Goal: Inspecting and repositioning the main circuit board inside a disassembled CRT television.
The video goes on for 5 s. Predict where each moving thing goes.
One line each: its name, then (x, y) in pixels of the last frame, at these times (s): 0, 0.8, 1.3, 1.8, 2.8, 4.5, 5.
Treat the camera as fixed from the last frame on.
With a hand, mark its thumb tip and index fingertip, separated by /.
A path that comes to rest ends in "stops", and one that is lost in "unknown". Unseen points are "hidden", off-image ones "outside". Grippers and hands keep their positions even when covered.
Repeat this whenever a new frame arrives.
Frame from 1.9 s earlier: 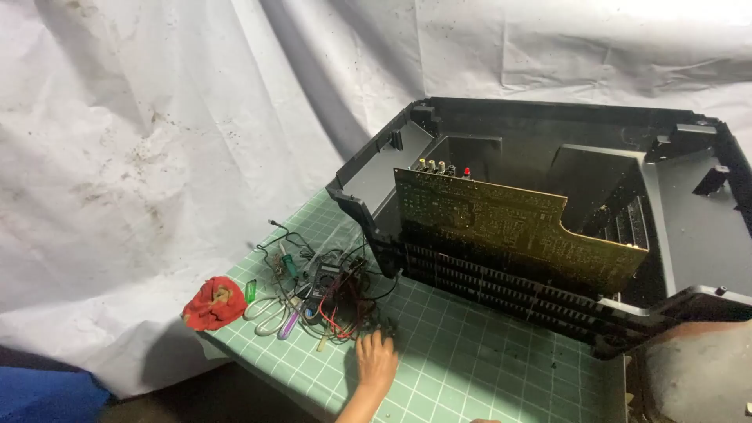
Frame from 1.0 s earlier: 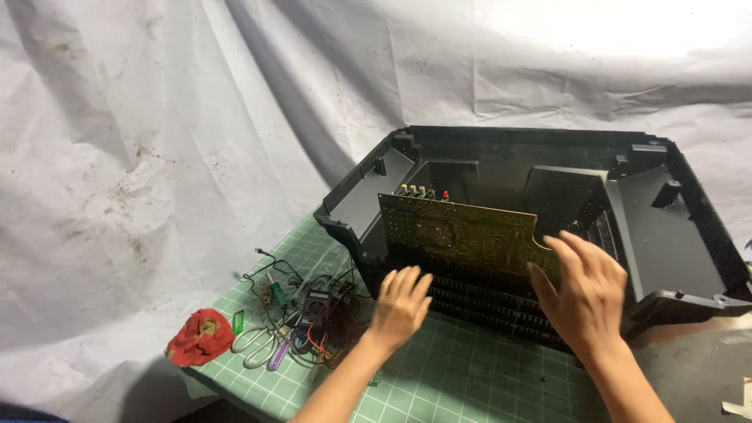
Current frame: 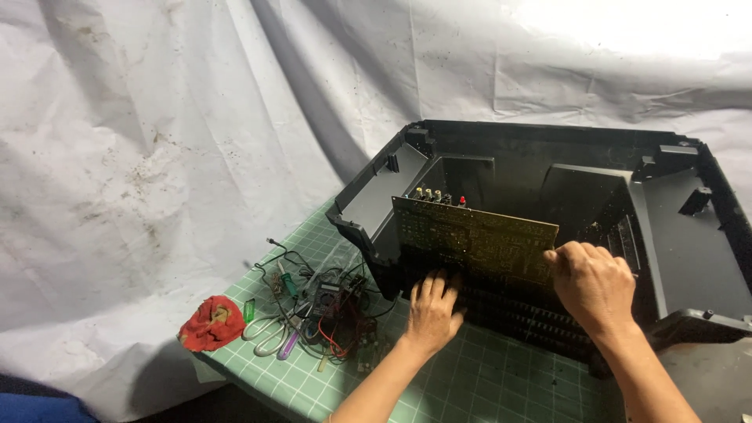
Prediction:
main circuit board: (499, 254) (495, 268) (487, 326) (480, 388) outside (459, 419) (482, 422)
black plastic TV rear casing: (535, 230) (536, 230) (530, 245) (518, 259) (511, 278) (499, 273) (518, 286)
left hand: (458, 311)/(454, 288) (442, 295)/(439, 280) (368, 298)/(379, 286) (355, 341)/(377, 341) (358, 398)/(362, 372) (347, 407)/(346, 398) (395, 409)/(395, 400)
right hand: (547, 252)/(565, 262) (544, 280)/(562, 274) (537, 343)/(551, 340) (534, 416)/(533, 414) outside unknown

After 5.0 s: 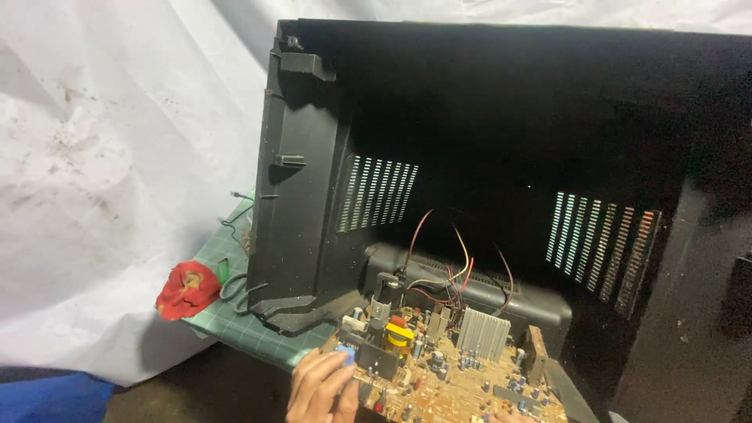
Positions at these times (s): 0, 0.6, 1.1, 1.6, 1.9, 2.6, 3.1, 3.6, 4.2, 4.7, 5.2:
main circuit board: (452, 376) (445, 392) stops
bundle of red, cream and black wires: (461, 277) (461, 277) (469, 285) stops
left hand: (355, 378)/(353, 369) (431, 314)/(429, 309) (457, 306)/(465, 298) (458, 309)/(443, 317) (460, 298)/(461, 301) (457, 310)/(456, 311) (464, 309)/(449, 294) (464, 309)/(461, 310) (465, 312)/(456, 322) (468, 310)/(459, 318) (471, 313)/(467, 318)

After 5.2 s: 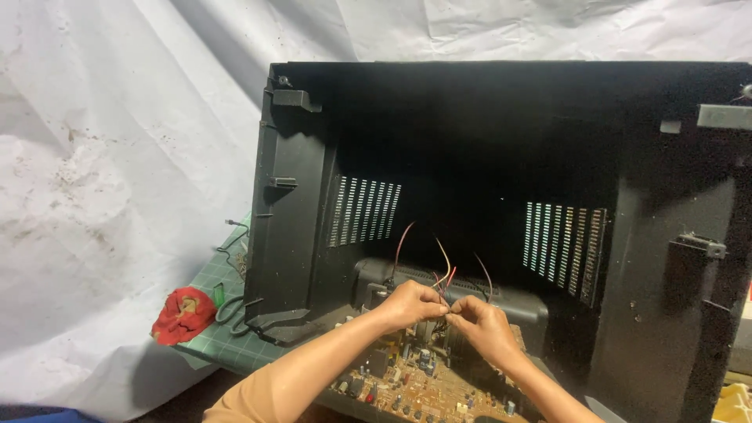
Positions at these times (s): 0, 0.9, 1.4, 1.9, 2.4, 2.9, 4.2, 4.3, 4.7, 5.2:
left hand: (448, 309)/(445, 315) (438, 311)/(437, 316) (425, 307)/(426, 316) (421, 307)/(423, 315) (430, 314)/(432, 316) (434, 312)/(429, 325) (425, 308)/(425, 314) (429, 305)/(427, 313) (440, 318)/(434, 311) (440, 312)/(439, 314)
right hand: (447, 317)/(451, 319) (450, 313)/(451, 306) (434, 311)/(445, 304) (439, 312)/(439, 310) (436, 323)/(440, 338) (437, 323)/(440, 323) (441, 317)/(445, 334) (441, 313)/(446, 332) (444, 306)/(449, 318) (449, 306)/(449, 316)

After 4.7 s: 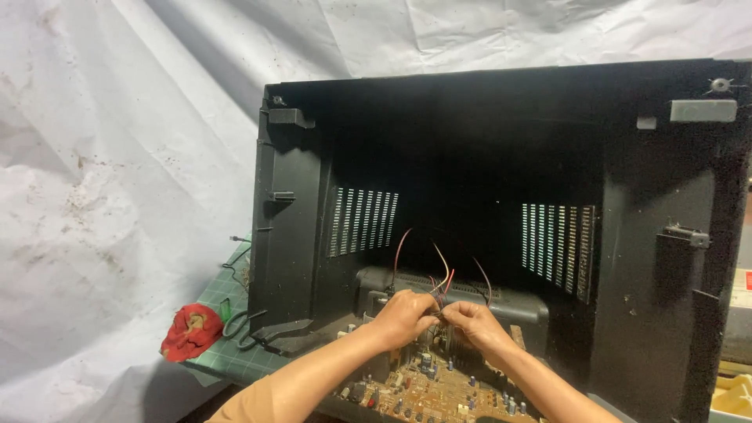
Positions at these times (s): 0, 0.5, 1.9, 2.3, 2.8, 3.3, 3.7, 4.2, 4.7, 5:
red anode cable with grey suction cap: (429, 227) (429, 227) (429, 227) (429, 227) (411, 232) (425, 224) (443, 235) (414, 215) (388, 251) (390, 268)
left hand: (438, 321)/(433, 314) (438, 315)/(437, 317) (434, 318)/(432, 322) (437, 323)/(436, 320) (408, 273)/(404, 266) (418, 243)/(408, 233) (443, 242)/(430, 245) (391, 225)/(387, 237) (354, 255)/(349, 275) (362, 271)/(357, 285)
right hand: (442, 308)/(447, 321) (446, 309)/(446, 318) (449, 329)/(445, 322) (454, 330)/(452, 325) (461, 293)/(461, 285) (436, 272)/(443, 256) (434, 271)/(440, 284) (453, 282)/(448, 281) (449, 288)/(447, 273) (445, 292)/(453, 263)

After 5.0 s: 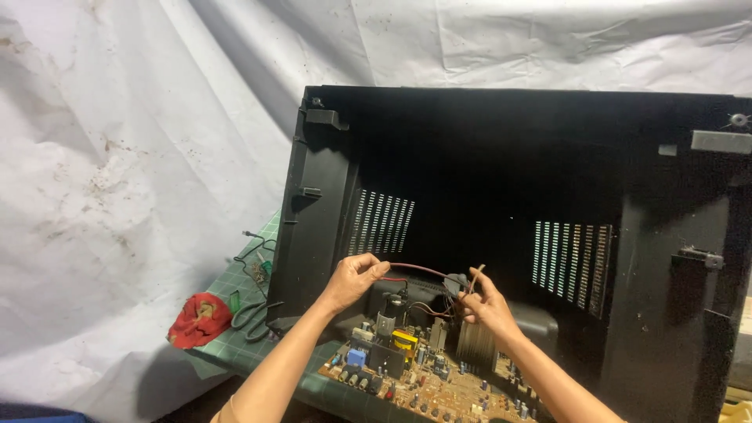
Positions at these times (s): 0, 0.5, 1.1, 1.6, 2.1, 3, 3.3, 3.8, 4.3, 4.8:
red anode cable with grey suction cap: (411, 266) (413, 264) (400, 247) (420, 273) (430, 290) (427, 283) (426, 281) (430, 284) stops
bundle of red, cream and black wires: (463, 298) (455, 301) (453, 305) (457, 296) (458, 303) (456, 302) (449, 302) stops
left hand: (388, 264)/(381, 279) (402, 255)/(399, 261) (429, 287)/(443, 275) (404, 283)/(406, 281) (410, 298)/(419, 289) (427, 267)/(408, 291) (426, 266)/(414, 288) (432, 272)/(425, 281) (431, 271)/(423, 288) (434, 273)/(424, 290)
right hand: (461, 295)/(469, 268) (454, 301)/(447, 301) (449, 312)/(441, 292) (457, 297)/(451, 280) (458, 287)/(456, 298) (456, 307)/(443, 302) (444, 311)/(441, 313) (439, 305)/(445, 320) stops

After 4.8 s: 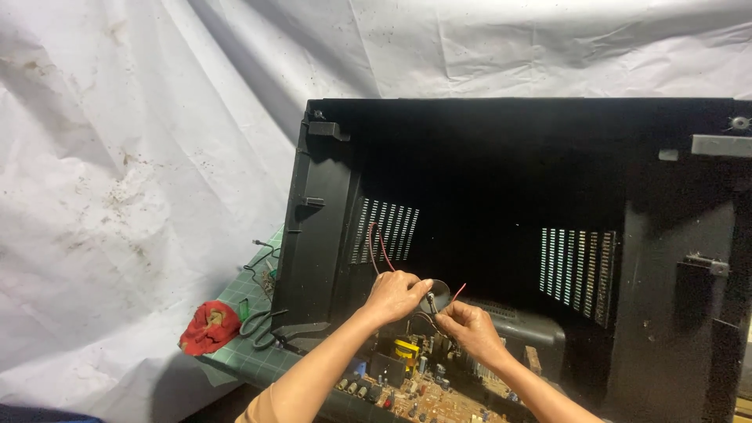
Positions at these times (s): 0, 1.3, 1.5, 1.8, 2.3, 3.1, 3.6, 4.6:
red anode cable with grey suction cap: (428, 293) (478, 267) (483, 277) (476, 297) (486, 285) stops
bundle of red, cream and black wires: (442, 311) (472, 317) (466, 305) stops
left hand: (431, 279)/(422, 296) (477, 246)/(478, 248) (487, 261)/(485, 265) (477, 266)/(478, 270) (449, 264)/(467, 242) (450, 371)/(438, 340) (440, 396)/(437, 376) outside/(432, 404)
right hand: (438, 317)/(443, 327) (476, 323)/(472, 327) (485, 340)/(479, 322) (512, 378)/(505, 355) (572, 407)/(561, 397) (571, 410)/(560, 404) (580, 405)/(571, 398) (587, 400)/(580, 398)

